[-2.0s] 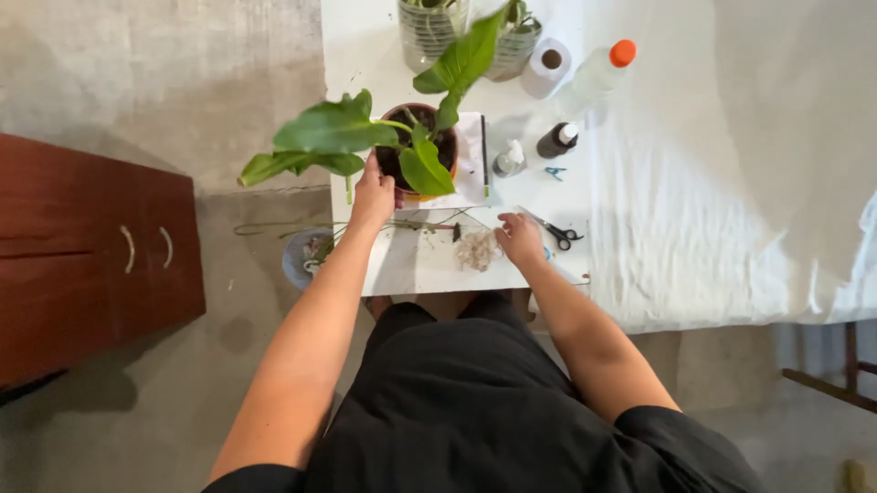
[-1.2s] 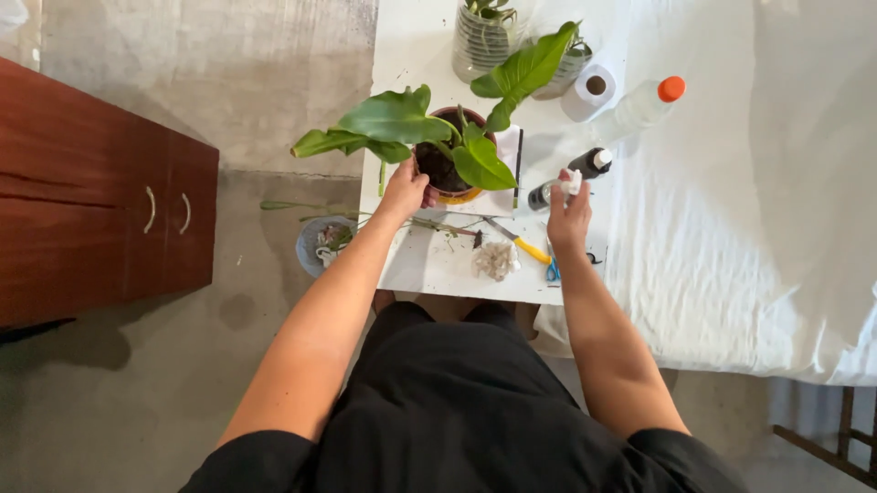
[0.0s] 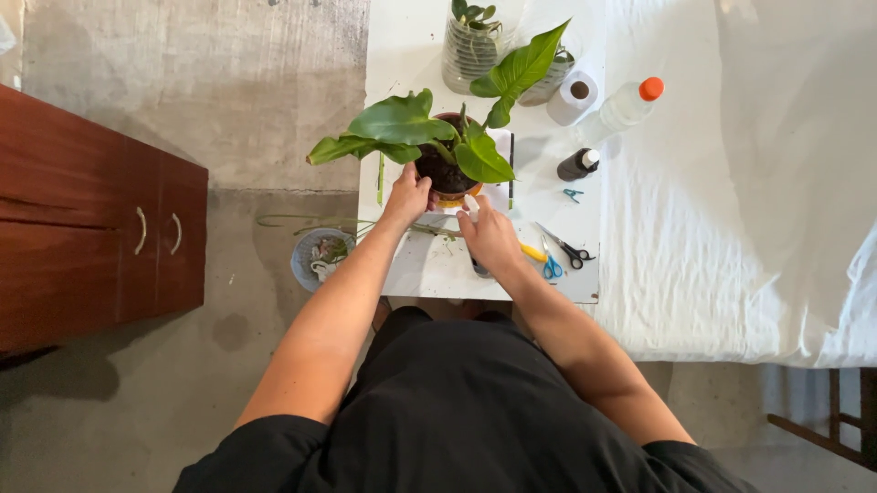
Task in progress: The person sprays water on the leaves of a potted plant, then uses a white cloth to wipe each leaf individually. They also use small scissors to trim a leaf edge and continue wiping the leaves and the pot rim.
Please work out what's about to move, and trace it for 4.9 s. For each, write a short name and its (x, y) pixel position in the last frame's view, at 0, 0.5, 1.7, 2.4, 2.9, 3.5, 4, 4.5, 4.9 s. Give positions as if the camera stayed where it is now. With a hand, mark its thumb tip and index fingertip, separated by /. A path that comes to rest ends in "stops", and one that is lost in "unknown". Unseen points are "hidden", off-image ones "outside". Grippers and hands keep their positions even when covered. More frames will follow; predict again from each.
left hand: (425, 180)/(421, 169) (429, 184)/(415, 159) (430, 175)/(411, 145) (425, 178)/(403, 152) (428, 186)/(410, 161) (433, 191)/(414, 167) (420, 179)/(407, 154) (421, 184)/(413, 167) (432, 188)/(411, 157)

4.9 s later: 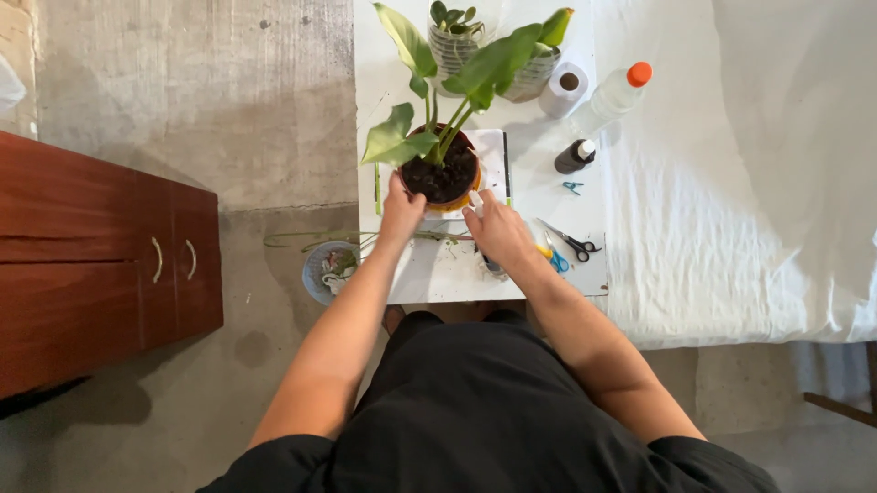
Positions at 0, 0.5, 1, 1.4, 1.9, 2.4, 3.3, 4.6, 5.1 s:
left hand: (426, 195)/(403, 167) (415, 186)/(399, 154) (419, 191)/(396, 161) (417, 183)/(398, 154) (424, 193)/(400, 163) (422, 186)/(399, 156) (442, 183)/(413, 166) (425, 171)/(419, 179) (442, 193)/(414, 174)
right hand: (463, 212)/(476, 207) (469, 211)/(481, 205) (470, 207)/(485, 208) (470, 208)/(486, 207) (471, 211)/(485, 206) (477, 218)/(485, 213) (475, 213)/(489, 199) (480, 212)/(495, 208) (475, 211)/(488, 205)

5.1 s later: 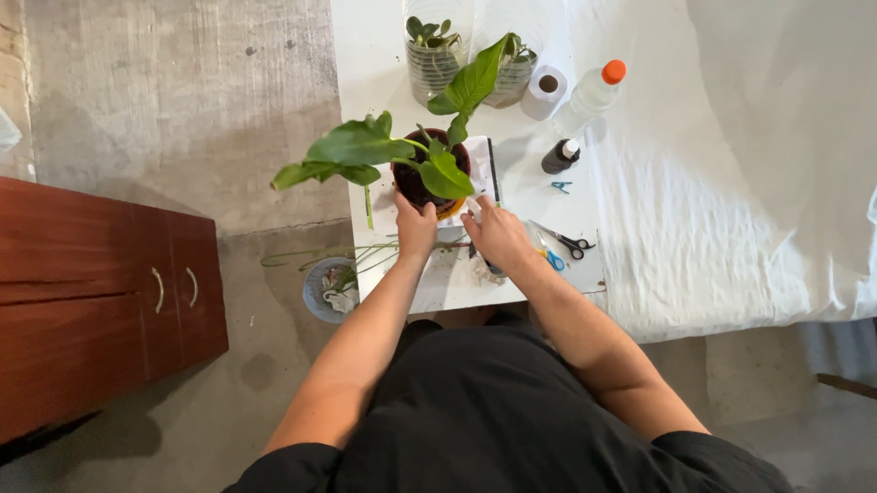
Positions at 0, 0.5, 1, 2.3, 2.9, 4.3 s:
left hand: (430, 202)/(402, 186) (414, 188)/(393, 173) (430, 200)/(404, 186) (419, 197)/(390, 177) (412, 183)/(411, 173) (409, 199)/(394, 166)

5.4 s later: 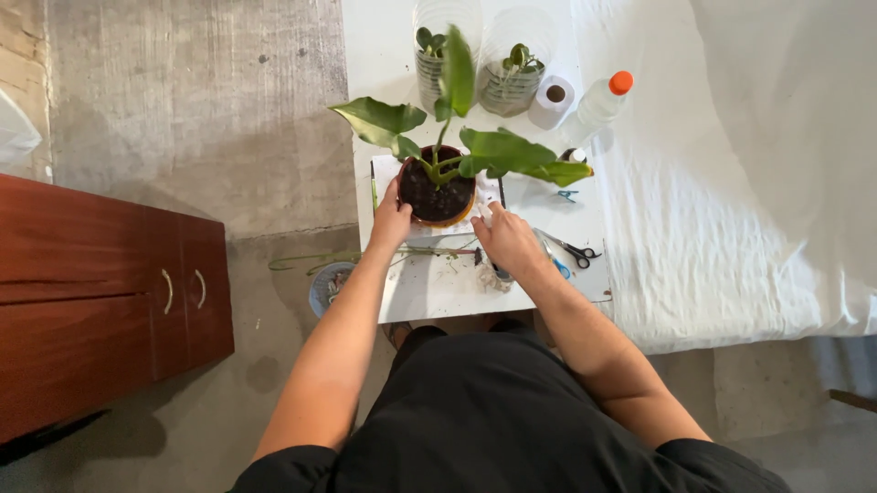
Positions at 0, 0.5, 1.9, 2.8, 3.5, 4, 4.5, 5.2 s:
small clear spray bottle with white nozzle: (496, 245) (492, 243) (451, 205) (453, 211) (456, 212) (479, 220) (487, 211) (486, 203)
left hand: (414, 203)/(402, 171) (409, 200)/(400, 176) (294, 91)/(388, 49) (294, 89)/(393, 52) (290, 79)/(392, 44) (300, 50)/outside outside/(486, 55) (390, 8)/(486, 68)
right hand: (473, 221)/(488, 222) (467, 223)/(481, 216) (416, 181)/(426, 170) (423, 183)/(440, 184) (429, 187)/(440, 183) (454, 197)/(458, 183) (457, 189)/(468, 169) (459, 172)/(476, 166)

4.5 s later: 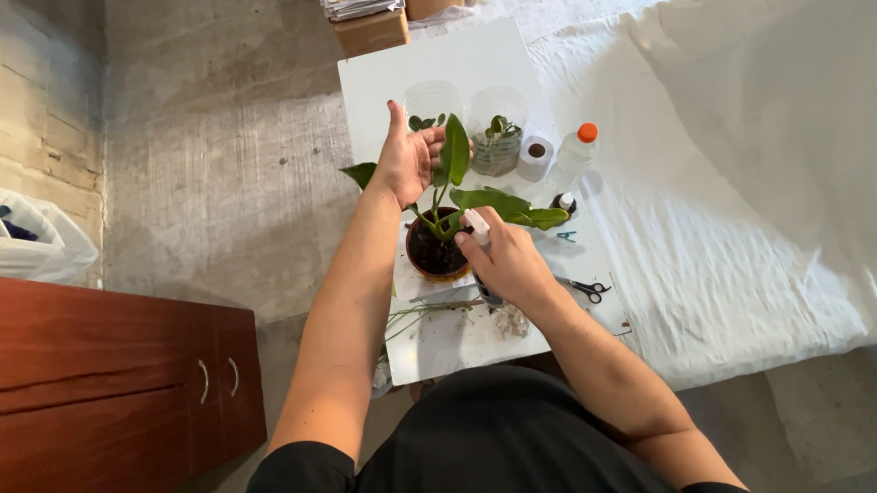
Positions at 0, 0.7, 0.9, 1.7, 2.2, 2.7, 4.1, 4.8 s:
small clear spray bottle with white nozzle: (485, 255) (483, 248) (482, 245) (483, 250) (491, 260) (517, 279) (511, 284) (511, 254)
left hand: (387, 102)/(464, 131) (383, 110)/(466, 141) (387, 108)/(468, 142) (379, 108)/(463, 134) (339, 117)/(413, 93) (417, 244)/(437, 251) (456, 273)/(473, 275) (374, 160)/(409, 168)
right hand: (456, 240)/(463, 223) (456, 226)/(470, 219) (454, 221)/(467, 213) (459, 228)/(471, 227) (468, 240)/(474, 227) (494, 267)/(497, 247) (489, 273)/(491, 259) (491, 240)/(493, 229)

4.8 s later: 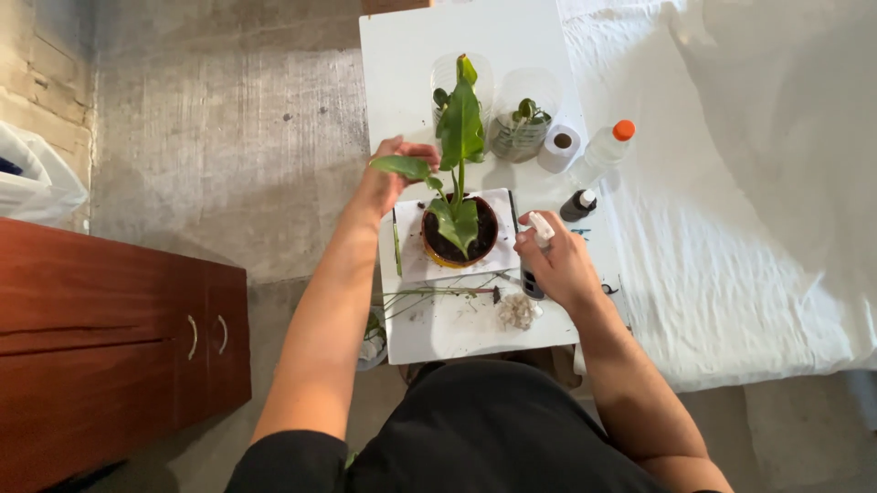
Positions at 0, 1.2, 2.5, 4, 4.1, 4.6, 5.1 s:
small clear spray bottle with white nozzle: (537, 255) (504, 229) (508, 231) (520, 292) (521, 293) (511, 298) (503, 303)
left hand: (399, 135)/(434, 148) (418, 56)/(499, 102) (420, 65)/(494, 107) (433, 200)/(425, 205) (428, 207)/(423, 212) (422, 229)/(419, 232) (444, 253)/(448, 259)
right hand: (519, 238)/(521, 225) (485, 202)/(503, 204) (490, 206)/(505, 194) (501, 285)/(501, 266) (502, 287)/(501, 268) (493, 294)/(492, 275) (484, 301)/(482, 280)

